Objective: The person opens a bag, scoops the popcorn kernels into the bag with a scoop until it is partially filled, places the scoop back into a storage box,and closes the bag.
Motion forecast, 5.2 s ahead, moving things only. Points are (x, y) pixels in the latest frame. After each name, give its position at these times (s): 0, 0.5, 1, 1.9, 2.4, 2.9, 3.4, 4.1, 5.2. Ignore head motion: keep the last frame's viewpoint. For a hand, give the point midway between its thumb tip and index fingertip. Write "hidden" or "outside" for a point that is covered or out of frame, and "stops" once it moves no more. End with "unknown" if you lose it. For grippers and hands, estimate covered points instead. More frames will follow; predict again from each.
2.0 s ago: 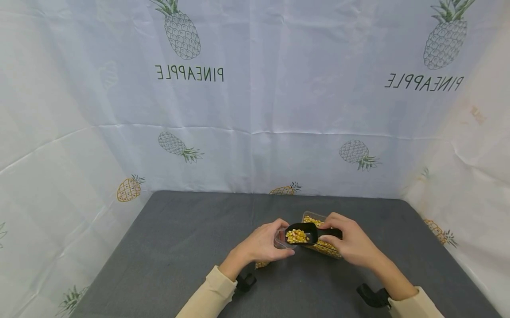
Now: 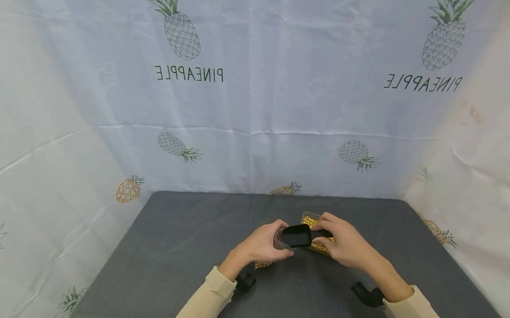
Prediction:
black plastic scoop: (304, 235) (314, 236) (326, 236) (349, 234) (347, 232) (345, 229) (341, 230) (331, 230) (333, 231)
right hand: (313, 242) (325, 242) (337, 242) (359, 240) (358, 237) (355, 234) (350, 236) (337, 235) (339, 235)

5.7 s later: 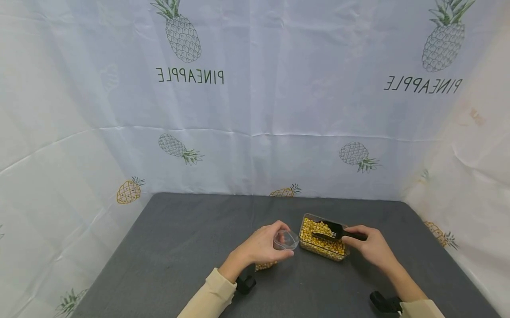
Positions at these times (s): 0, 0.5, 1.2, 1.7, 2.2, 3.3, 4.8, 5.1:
black plastic scoop: (336, 231) (339, 232) (336, 232) (331, 233) (322, 234) (310, 235) (299, 234) (299, 234)
right hand: (345, 237) (348, 237) (345, 235) (340, 237) (332, 238) (319, 238) (307, 237) (307, 238)

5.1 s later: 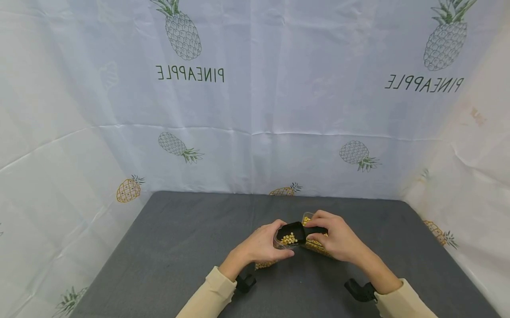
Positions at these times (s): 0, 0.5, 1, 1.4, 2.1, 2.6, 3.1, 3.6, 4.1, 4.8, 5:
black plastic scoop: (299, 233) (300, 233) (302, 235) (303, 235) (325, 232) (338, 231) (347, 238) (348, 240) (343, 241) (334, 239) (330, 238)
right hand: (307, 237) (309, 237) (311, 240) (312, 240) (335, 237) (348, 236) (357, 243) (358, 245) (351, 246) (340, 246) (335, 245)

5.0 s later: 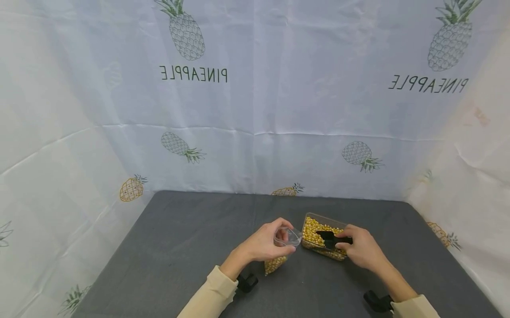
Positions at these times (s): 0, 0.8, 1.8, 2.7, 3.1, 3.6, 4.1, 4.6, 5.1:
black plastic scoop: (332, 238) (333, 239) (342, 241) (345, 241) (342, 238) (338, 234) (332, 230) (322, 230) (314, 231)
right hand: (338, 245) (337, 245) (349, 245) (355, 247) (352, 243) (348, 238) (342, 234) (333, 234) (323, 236)

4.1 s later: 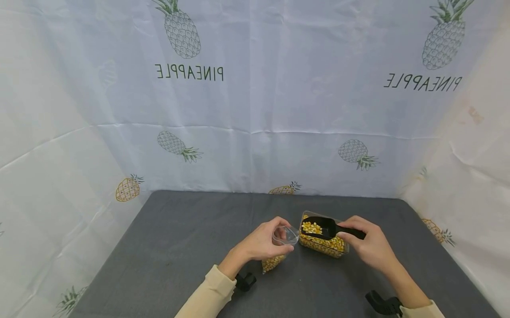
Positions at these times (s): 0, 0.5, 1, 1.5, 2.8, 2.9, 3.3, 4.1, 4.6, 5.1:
black plastic scoop: (328, 228) (319, 228) (310, 229) (305, 228) (301, 230) (304, 230) (313, 230) (334, 236) (344, 239) (351, 237)
right hand: (339, 232) (330, 232) (320, 233) (315, 231) (313, 234) (315, 234) (323, 235) (345, 239) (354, 243) (360, 242)

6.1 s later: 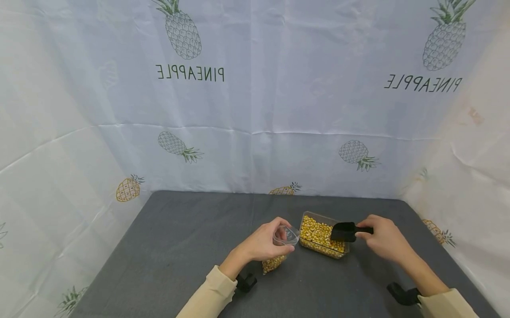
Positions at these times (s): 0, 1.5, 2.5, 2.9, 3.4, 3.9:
black plastic scoop: (349, 231) (334, 233) (331, 234) (333, 233) (338, 233) (342, 234)
right hand: (359, 236) (339, 238) (336, 238) (339, 238) (347, 238) (352, 238)

